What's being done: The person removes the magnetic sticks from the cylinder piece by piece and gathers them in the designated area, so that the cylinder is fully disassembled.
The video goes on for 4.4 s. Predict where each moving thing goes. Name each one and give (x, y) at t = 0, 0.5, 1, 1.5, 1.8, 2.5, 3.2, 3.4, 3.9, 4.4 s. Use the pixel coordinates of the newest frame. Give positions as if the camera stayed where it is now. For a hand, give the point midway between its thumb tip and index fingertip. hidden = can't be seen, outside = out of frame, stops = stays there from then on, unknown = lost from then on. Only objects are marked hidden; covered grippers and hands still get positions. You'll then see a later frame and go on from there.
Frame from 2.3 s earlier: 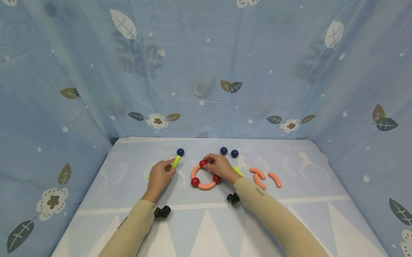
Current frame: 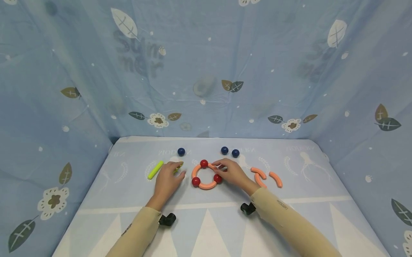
left hand: (182, 168) (196, 177) (203, 186) (205, 187) (205, 187) (207, 187) (206, 186) (204, 185) (197, 183) (197, 184)
right hand: (211, 169) (216, 174) (215, 179) (214, 179) (214, 178) (214, 173) (216, 173) (216, 174) (213, 180) (205, 186)

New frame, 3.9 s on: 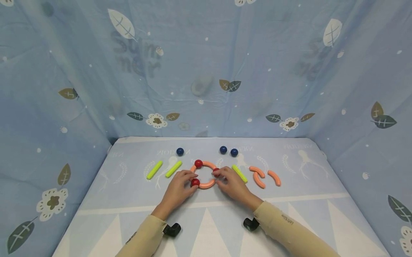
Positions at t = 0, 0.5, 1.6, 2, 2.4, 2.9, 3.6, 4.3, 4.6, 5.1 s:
orange curved magnetic stick: (207, 186) (206, 186) (206, 187) (207, 188) (218, 188) (232, 184) (236, 181) (237, 181) (240, 181) (240, 181)
right hand: (212, 179) (204, 185) (201, 189) (202, 190) (213, 190) (227, 185) (232, 182) (232, 181) (230, 179) (222, 178)

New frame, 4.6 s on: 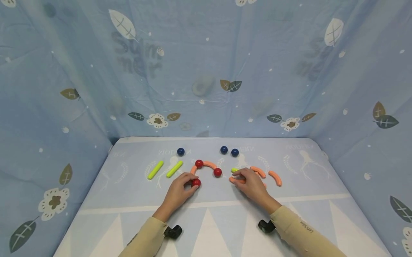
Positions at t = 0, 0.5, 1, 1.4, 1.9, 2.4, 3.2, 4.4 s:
orange curved magnetic stick: (210, 164) (210, 164) (210, 164) (210, 164) (210, 165) (207, 166) (203, 175) (204, 175)
orange curved magnetic stick: (193, 171) (193, 171) (193, 171) (193, 171) (193, 176) (191, 180) (190, 194) (191, 195)
red magnetic ball: (199, 163) (199, 163) (199, 163) (199, 163) (199, 164) (197, 167) (192, 181) hidden
red magnetic ball: (196, 183) (196, 183) (196, 183) (196, 183) (196, 184) (197, 187) (201, 201) (201, 201)
left hand: (196, 183) (192, 179) (192, 171) (196, 164) (198, 163) (196, 167) (191, 178) (203, 175)
right hand: (231, 179) (223, 178) (216, 174) (213, 171) (213, 172) (212, 173) (209, 179) (209, 179)

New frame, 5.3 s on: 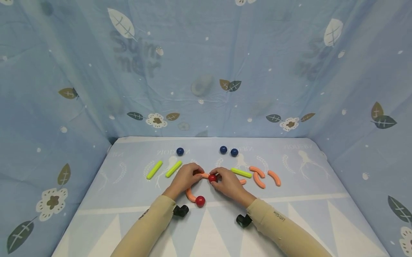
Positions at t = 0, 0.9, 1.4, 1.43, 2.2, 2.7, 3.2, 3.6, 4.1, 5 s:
red magnetic ball: (212, 178) (215, 155) stops
left hand: (202, 175) (202, 175) (202, 175) (202, 175) (202, 176) (202, 176) (202, 176) (198, 177) (193, 181) (191, 198)
right hand: (209, 179) (212, 156) (210, 153) (210, 153) (212, 153) (215, 154) (215, 161) (214, 171) (209, 185) (199, 198)

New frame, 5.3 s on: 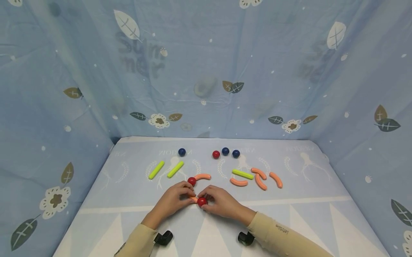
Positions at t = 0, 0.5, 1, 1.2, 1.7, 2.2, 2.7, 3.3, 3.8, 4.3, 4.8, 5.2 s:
red magnetic ball: (202, 202) (203, 202) (204, 202) (207, 198) (216, 173) (220, 162) stops
left hand: (193, 200) (193, 200) (193, 199) (193, 200) (194, 200) (194, 200) (194, 200) (194, 200) (194, 199) (187, 182) (190, 180) (191, 180)
right hand: (198, 202) (198, 203) (200, 203) (203, 199) (213, 174) (217, 162) (218, 162) (219, 162) (217, 165) (207, 173) (198, 177) (202, 179)

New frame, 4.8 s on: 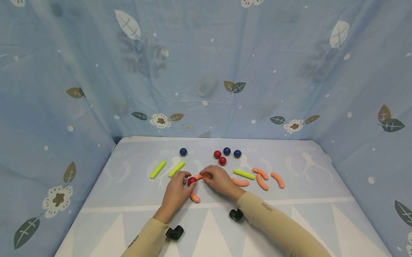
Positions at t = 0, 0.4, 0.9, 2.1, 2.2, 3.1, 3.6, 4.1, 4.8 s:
orange curved magnetic stick: (202, 176) (204, 179) (208, 181) (208, 181) (208, 181) (216, 182) (234, 185) (246, 189) (249, 191)
right hand: (199, 177) (203, 179) (207, 182) (204, 180) (204, 181) (212, 182) (229, 185) (242, 189) (245, 191)

